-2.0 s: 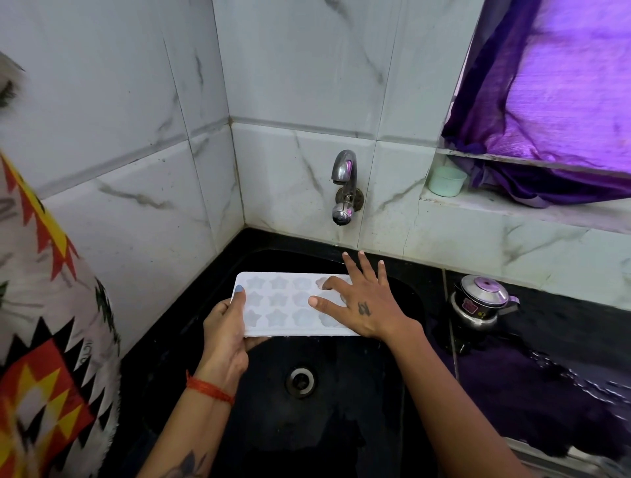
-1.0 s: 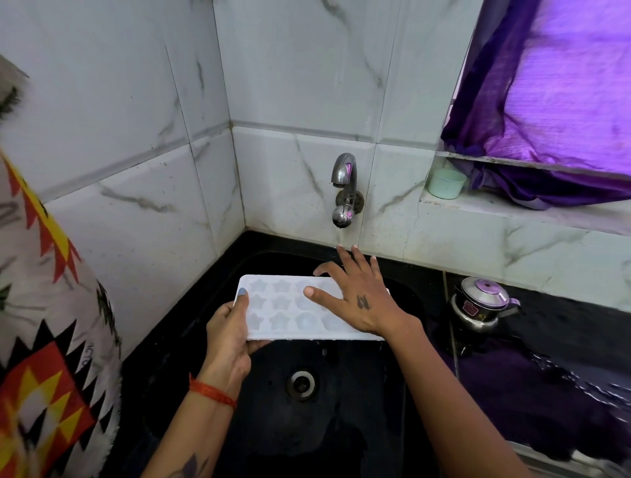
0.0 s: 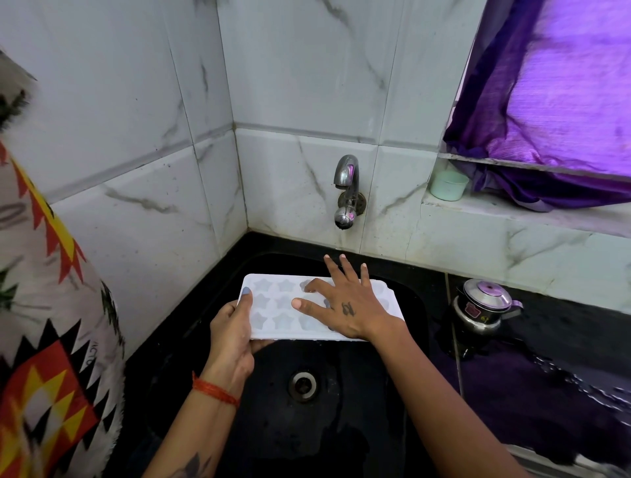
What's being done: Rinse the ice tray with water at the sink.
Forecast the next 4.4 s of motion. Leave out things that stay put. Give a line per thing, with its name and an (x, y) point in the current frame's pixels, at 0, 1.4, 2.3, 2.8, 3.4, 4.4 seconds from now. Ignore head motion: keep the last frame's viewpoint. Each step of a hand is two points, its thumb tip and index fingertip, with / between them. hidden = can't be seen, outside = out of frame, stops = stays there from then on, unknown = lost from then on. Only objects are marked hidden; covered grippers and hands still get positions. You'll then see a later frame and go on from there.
white ice tray: (320, 307) (323, 309) (327, 311) (327, 311) (331, 315) (337, 315)
left hand: (250, 285)/(258, 295) (252, 287)/(260, 296) (256, 286)/(265, 295) (256, 286)/(265, 296) (261, 289)/(269, 300) (266, 287)/(274, 299)
right hand: (295, 301)/(299, 288) (289, 289)/(295, 275) (276, 302)/(284, 289) (279, 302)/(284, 290) (286, 300)/(290, 295) (267, 299)/(271, 292)

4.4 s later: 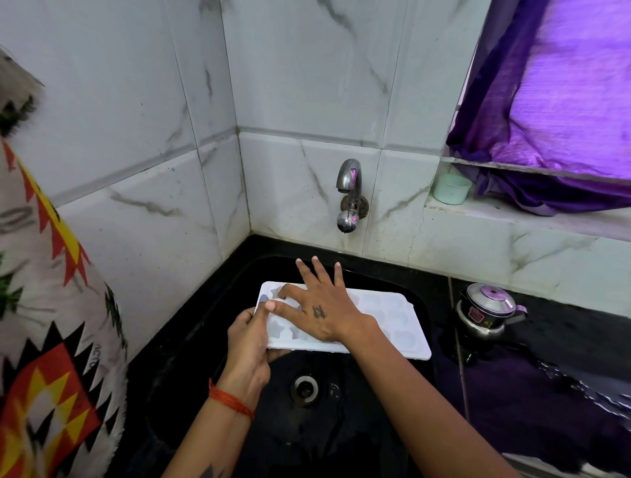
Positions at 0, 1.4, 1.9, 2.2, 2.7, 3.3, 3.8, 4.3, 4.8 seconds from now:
white ice tray: (339, 319) (309, 310) (306, 313) (306, 311) (306, 311) (307, 310) stops
left hand: (268, 290)/(276, 302) (241, 291)/(249, 301) (237, 293)/(244, 303) (237, 292)/(244, 303) (237, 291)/(245, 302) stops
right hand: (269, 302)/(273, 295) (360, 303)/(367, 299) (359, 313)/(355, 309) (360, 312)/(358, 309) (360, 313)/(354, 306) (362, 307)/(359, 300) (340, 313)/(340, 305) (341, 315)/(341, 309) (342, 317)/(340, 312)

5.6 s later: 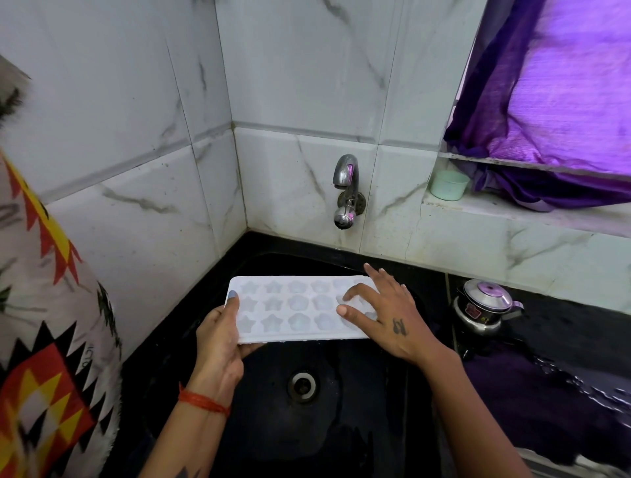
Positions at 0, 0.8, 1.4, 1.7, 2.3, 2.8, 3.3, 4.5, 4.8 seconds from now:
right hand: (344, 307)/(340, 301) (317, 314)/(320, 311) (315, 314)/(313, 306) (320, 314)/(320, 311) (318, 314)/(315, 308) (316, 295)/(314, 282) (293, 318)/(298, 310) (294, 315)/(300, 313) (292, 315)/(293, 309)

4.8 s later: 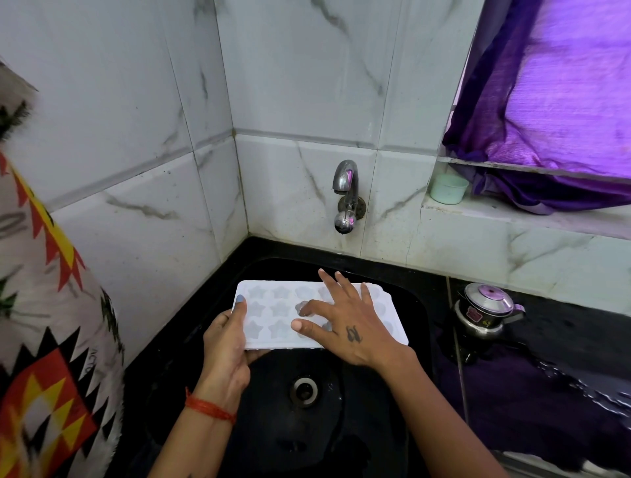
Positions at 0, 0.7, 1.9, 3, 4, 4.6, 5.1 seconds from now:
white ice tray: (317, 314) (319, 316) (322, 317) (323, 317) (323, 319) (317, 314) (302, 306)
left hand: (244, 293)/(253, 304) (245, 293)/(255, 303) (249, 295)/(260, 305) (250, 295)/(261, 304) (249, 296)/(262, 305) (243, 291)/(255, 300) (230, 286)/(241, 296)
right hand: (293, 320)/(294, 314) (281, 314)/(281, 296) (274, 327)/(275, 313) (258, 317)/(260, 302) (249, 324)/(251, 314) (298, 305)/(294, 290) (356, 313)/(354, 297)

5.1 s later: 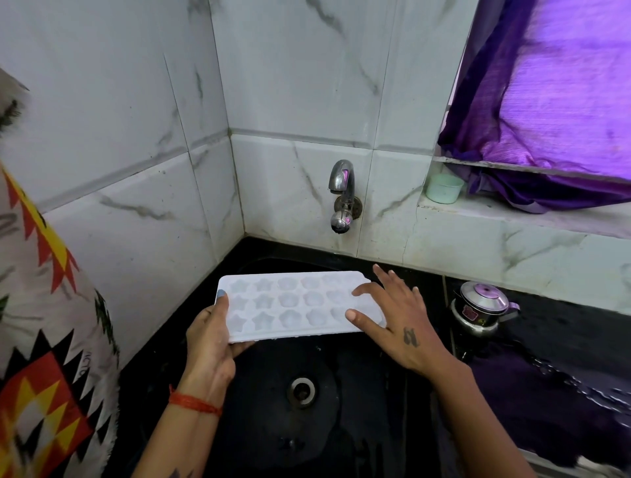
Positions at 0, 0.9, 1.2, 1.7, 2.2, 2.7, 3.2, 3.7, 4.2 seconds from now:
right hand: (353, 313)/(351, 296) (350, 329)/(353, 318) (352, 327)/(350, 309) (352, 326)/(349, 314) (353, 325)/(348, 314) (347, 314)/(346, 299) (335, 328)/(335, 323) (332, 328)/(329, 321) (336, 328)/(337, 321)

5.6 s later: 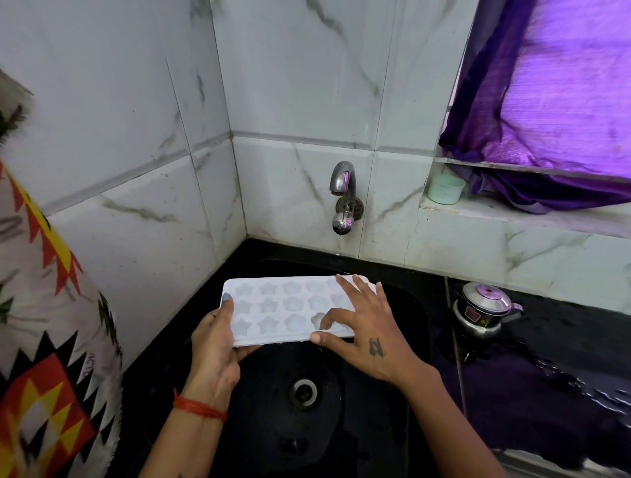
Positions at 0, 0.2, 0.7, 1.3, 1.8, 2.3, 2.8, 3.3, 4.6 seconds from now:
left hand: (231, 290)/(241, 301) (231, 291)/(241, 301) (232, 291)/(241, 301) (233, 290)/(243, 300) (233, 290)/(242, 302) (236, 291)/(246, 303) (238, 291)/(248, 302) (239, 292)/(249, 303) (242, 293)/(254, 303)
right hand: (314, 334)/(318, 327) (316, 333)/(319, 326) (313, 334)/(314, 326) (315, 333)/(315, 323) (321, 317)/(321, 308) (288, 334)/(291, 323) (288, 337)/(287, 324) (290, 337)/(297, 330) (267, 335)/(271, 326)

